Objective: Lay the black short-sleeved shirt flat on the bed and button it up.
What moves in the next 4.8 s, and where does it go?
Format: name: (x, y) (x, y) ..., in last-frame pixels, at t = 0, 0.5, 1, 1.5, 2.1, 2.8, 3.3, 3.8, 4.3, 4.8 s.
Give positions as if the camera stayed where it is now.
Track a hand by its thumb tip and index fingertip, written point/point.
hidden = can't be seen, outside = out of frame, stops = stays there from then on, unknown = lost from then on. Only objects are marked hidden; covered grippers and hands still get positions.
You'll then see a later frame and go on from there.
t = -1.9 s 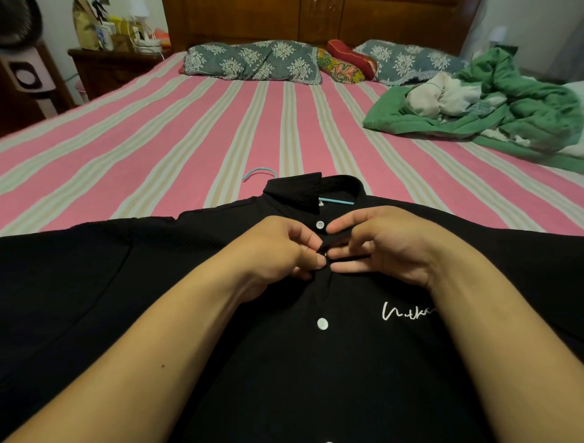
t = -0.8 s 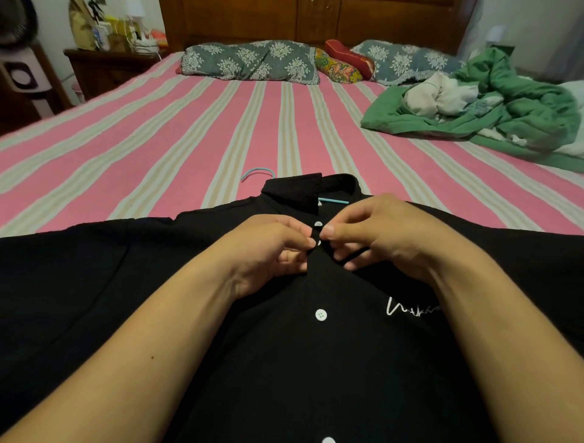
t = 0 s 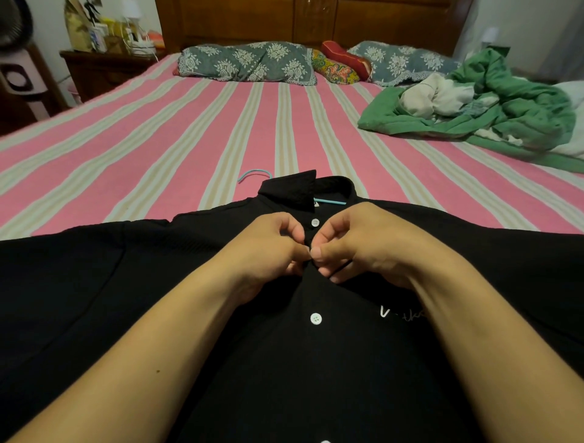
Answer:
black short-sleeved shirt: (312, 329) (312, 331) (312, 331) (310, 325) (309, 312) (311, 321) stops
left hand: (304, 258)/(303, 240) (307, 256)/(300, 241) (304, 256)/(296, 242) (315, 253)/(316, 263) (316, 201)/(316, 208) (308, 224)/(312, 231) (308, 225)/(307, 237) (307, 230)/(313, 240) (310, 220)/(311, 232) (302, 225)/(312, 224)
right hand: (313, 257)/(316, 256) (322, 259)/(320, 252) (322, 256)/(323, 260) (340, 224)/(357, 218) (321, 232)/(335, 184) (311, 234)/(325, 200) (322, 237)/(321, 203) (312, 243)/(306, 219) (320, 237)/(340, 225) (410, 171)/(401, 150)

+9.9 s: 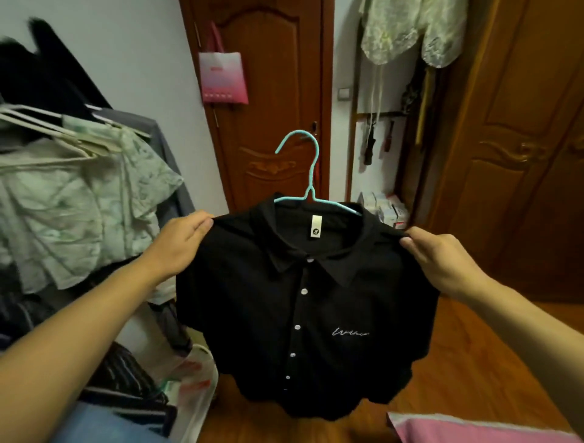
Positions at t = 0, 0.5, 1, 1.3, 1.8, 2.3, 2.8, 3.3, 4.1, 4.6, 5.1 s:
black short-sleeved shirt: (303, 311) (274, 251) (239, 268) (215, 267) (64, 220) (38, 282) outside hidden hidden hidden hidden
light blue hanger: (310, 190) (217, 133) (200, 158) (142, 150) outside outside outside hidden hidden hidden hidden
left hand: (213, 219)/(216, 231) (149, 178)/(150, 169) (135, 186)/(155, 182) (67, 201)/(61, 190) outside outside outside (291, 235)/(301, 245) unknown
right hand: (399, 242)/(405, 252) (315, 163)/(319, 182) (270, 197)/(265, 212) (235, 194)/(246, 205) (22, 109)/(37, 117) outside outside (320, 259)/(316, 260) unknown

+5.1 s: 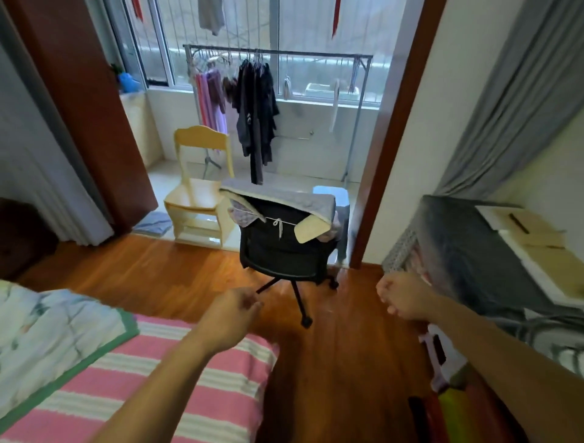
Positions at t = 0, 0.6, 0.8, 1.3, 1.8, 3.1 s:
black office chair with quilted cover: (285, 239) (285, 242) (286, 244) (288, 268) (321, 275) (362, 287)
left hand: (261, 300)/(265, 307) (272, 183)/(271, 174) (271, 190)/(273, 189) (264, 212)/(264, 206) (304, 221)/(292, 205) (358, 211)/(348, 199)
right hand: (379, 291)/(377, 298) (320, 196)/(321, 187) (312, 197)/(316, 202) (310, 228)/(308, 230) (340, 246)/(339, 239) (428, 259)/(432, 255)

